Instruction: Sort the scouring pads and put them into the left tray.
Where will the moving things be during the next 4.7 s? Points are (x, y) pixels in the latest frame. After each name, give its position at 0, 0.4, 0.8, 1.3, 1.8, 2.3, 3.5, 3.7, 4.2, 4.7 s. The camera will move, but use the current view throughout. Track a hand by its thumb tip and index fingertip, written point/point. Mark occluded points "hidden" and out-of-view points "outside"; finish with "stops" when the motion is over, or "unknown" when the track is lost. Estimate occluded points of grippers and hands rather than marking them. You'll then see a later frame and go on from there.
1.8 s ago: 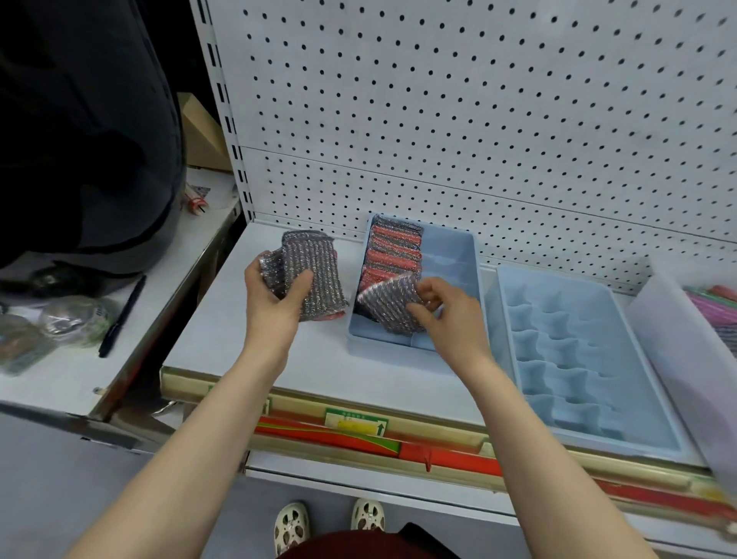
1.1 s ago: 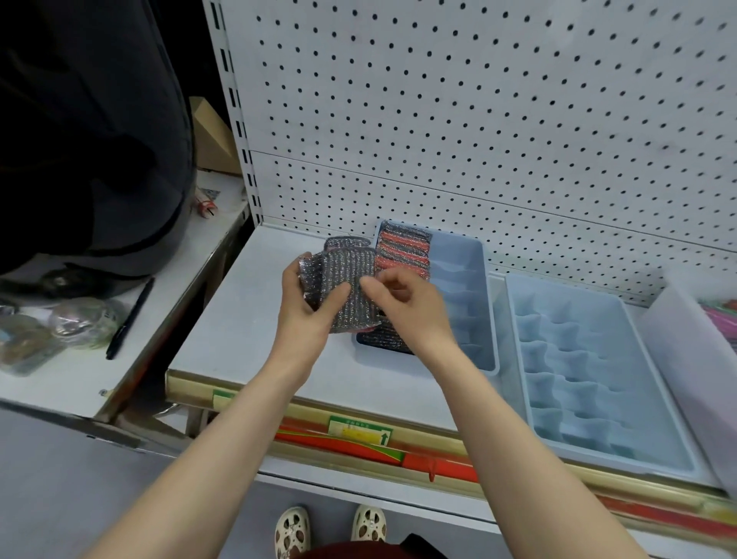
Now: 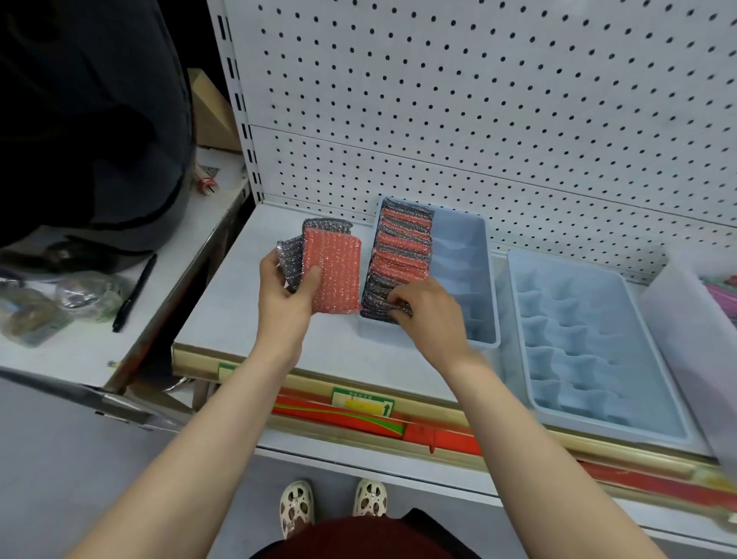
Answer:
red scouring pad: (332, 271) (368, 272) (404, 284) (383, 307) (392, 315) stops
gray scouring pad: (327, 226) (356, 227) (338, 259) (342, 270) (368, 266) (475, 222) hidden hidden (444, 223) (444, 223)
gray scouring pad: (290, 259) (320, 256) (296, 260) (302, 267) (328, 259) (405, 237) (454, 223) (441, 235) stops
left hand: (315, 267)/(292, 247) (341, 265)/(321, 236) (313, 262)/(301, 250) (315, 267)/(302, 252) (344, 267)/(332, 240) (390, 231)/(394, 211) (421, 230)/(421, 209) (419, 233)/(419, 213) (417, 231)/(419, 214) (557, 268)/(571, 258)
right hand: (390, 309)/(390, 303) (369, 278)/(376, 263) (424, 288)/(422, 273) (395, 303)/(390, 295) (385, 264)/(390, 260) (493, 223)/(495, 212) (475, 219)/(474, 208) (461, 240)/(458, 229) (470, 240)/(468, 229) (647, 307)/(654, 288)

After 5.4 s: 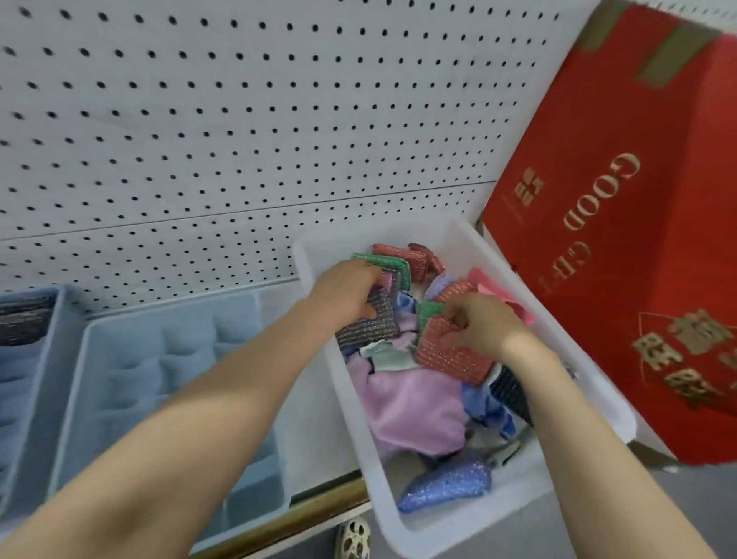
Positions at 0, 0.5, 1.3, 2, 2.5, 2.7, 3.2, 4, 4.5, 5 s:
red scouring pad: (453, 350) (457, 295) (408, 259) (312, 252) (111, 333) outside outside outside outside outside
gray scouring pad: (368, 326) (378, 293) (368, 244) (266, 246) (38, 323) outside outside outside outside outside
green scouring pad: (389, 265) (396, 271) (351, 234) (243, 240) (55, 298) outside outside outside outside outside
pink scouring pad: (385, 280) hidden hidden (288, 311) (157, 371) (7, 415) outside outside outside outside
dark red scouring pad: (400, 258) (400, 258) (390, 257) (381, 256) (302, 256) (125, 313) outside outside (7, 334) hidden
left hand: (371, 317)/(380, 284) (369, 302)/(388, 245) (402, 247)/(364, 229) (300, 252)/(249, 228) (118, 321)/(73, 284) outside outside outside outside outside
right hand: (443, 339)/(446, 318) (443, 281)/(448, 268) (405, 246)/(420, 231) (394, 252)/(398, 245) (307, 253)/(319, 251) (129, 307)/(141, 308) outside (30, 318)/(10, 313) (30, 326)/(21, 323) outside

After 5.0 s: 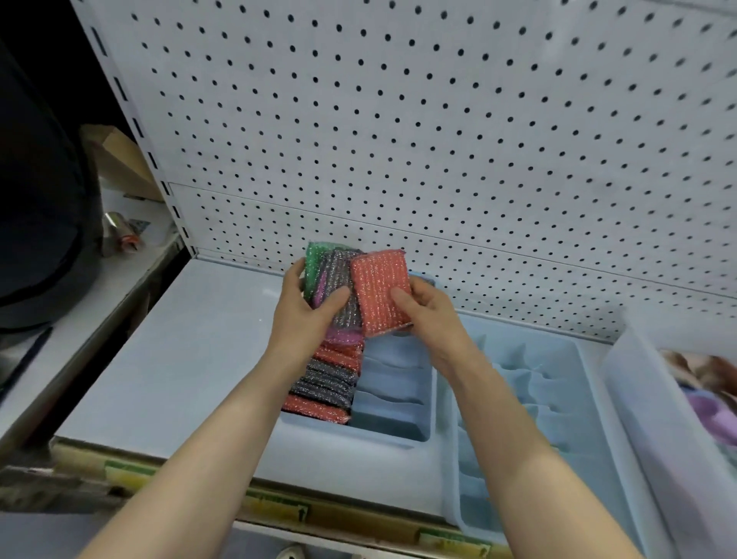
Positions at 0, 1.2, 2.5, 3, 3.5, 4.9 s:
red scouring pad: (381, 292) hidden hidden (406, 299) stops
gray scouring pad: (341, 286) (352, 301) (362, 296) (404, 301) (392, 317) (387, 316)
green scouring pad: (317, 263) (365, 255) hidden (403, 309) stops
pink scouring pad: (334, 328) (339, 349) (331, 298) (327, 305) (331, 314) (389, 335)
gray scouring pad: hidden hidden (319, 281) (309, 269) (310, 276) (325, 312)
left hand: (349, 288)/(308, 257) (340, 301)/(339, 272) (345, 304)/(325, 274) (314, 301)/(299, 285) (323, 309)/(302, 291) (310, 316)/(307, 301)
right hand: (394, 291)/(389, 283) (384, 278)/(373, 282) (364, 302)/(372, 299) (425, 307)/(420, 291) (426, 345)/(414, 332) (418, 335)/(401, 321)

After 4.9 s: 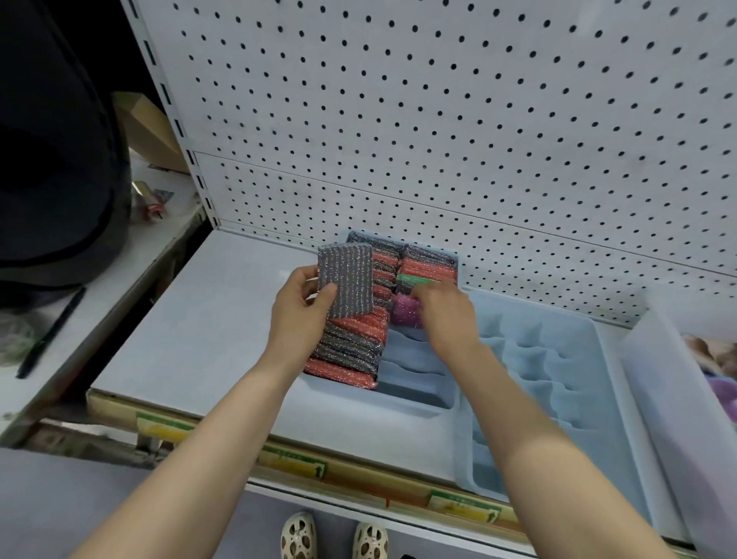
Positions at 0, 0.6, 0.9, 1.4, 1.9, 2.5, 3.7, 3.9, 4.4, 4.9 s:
gray scouring pad: (346, 280) (390, 288) (422, 305) (400, 317) (415, 317) stops
left hand: (330, 284)/(328, 269) (361, 296)/(362, 276) (371, 324)/(374, 293) (356, 327)/(353, 305) (430, 330)/(439, 309) outside outside outside outside outside
right hand: (434, 309)/(418, 295) (400, 301)/(404, 288) (449, 311)/(442, 300) (425, 330)/(414, 306) (508, 357)/(508, 332) outside outside outside outside outside

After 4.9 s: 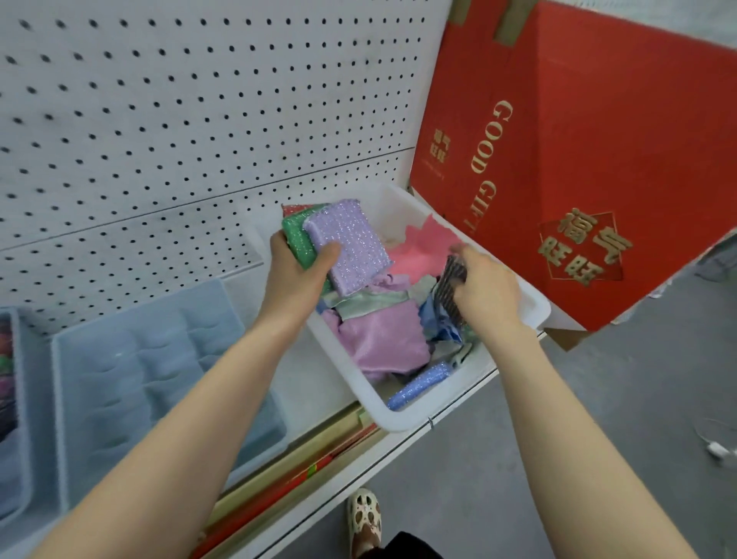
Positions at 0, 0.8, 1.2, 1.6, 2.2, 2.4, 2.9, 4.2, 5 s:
green scouring pad: (301, 237) outside outside outside outside outside outside outside outside
red scouring pad: (298, 210) outside outside outside outside outside outside outside outside
lavender scouring pad: (347, 246) outside outside outside outside outside outside stops
gray scouring pad: (453, 288) (12, 333) outside outside hidden hidden hidden hidden outside
left hand: (338, 244)/(311, 235) outside outside outside outside outside outside outside outside
right hand: (467, 278)/(453, 242) (54, 343)/(56, 327) outside outside outside outside outside outside (9, 466)/outside

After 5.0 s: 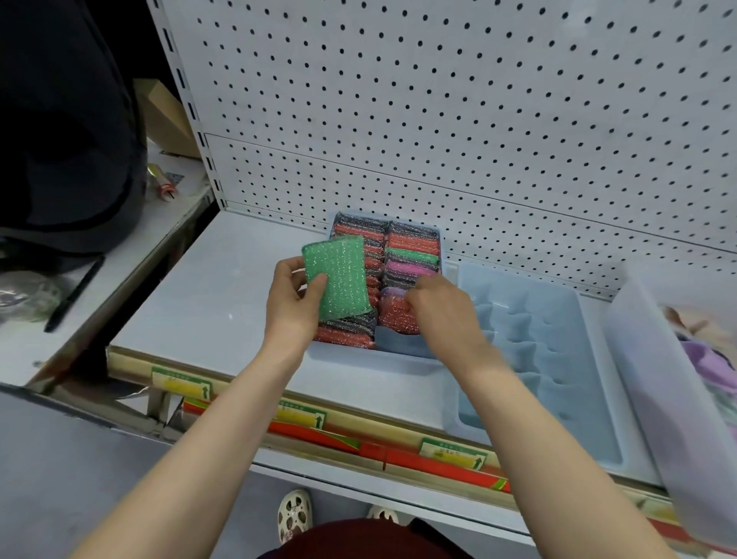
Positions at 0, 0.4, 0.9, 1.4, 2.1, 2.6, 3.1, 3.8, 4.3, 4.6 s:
green scouring pad: (337, 278) (347, 284) (407, 307) (401, 336) (361, 322) stops
left hand: (319, 271)/(310, 261) (329, 277)/(321, 265) (352, 313)/(360, 288) (354, 327)/(353, 298) (481, 332)/(489, 316) outside outside outside outside outside
right hand: (428, 327)/(421, 318) (392, 285)/(391, 284) (430, 312)/(428, 299) (410, 332)/(411, 316) (565, 379)/(577, 354) outside outside outside outside outside

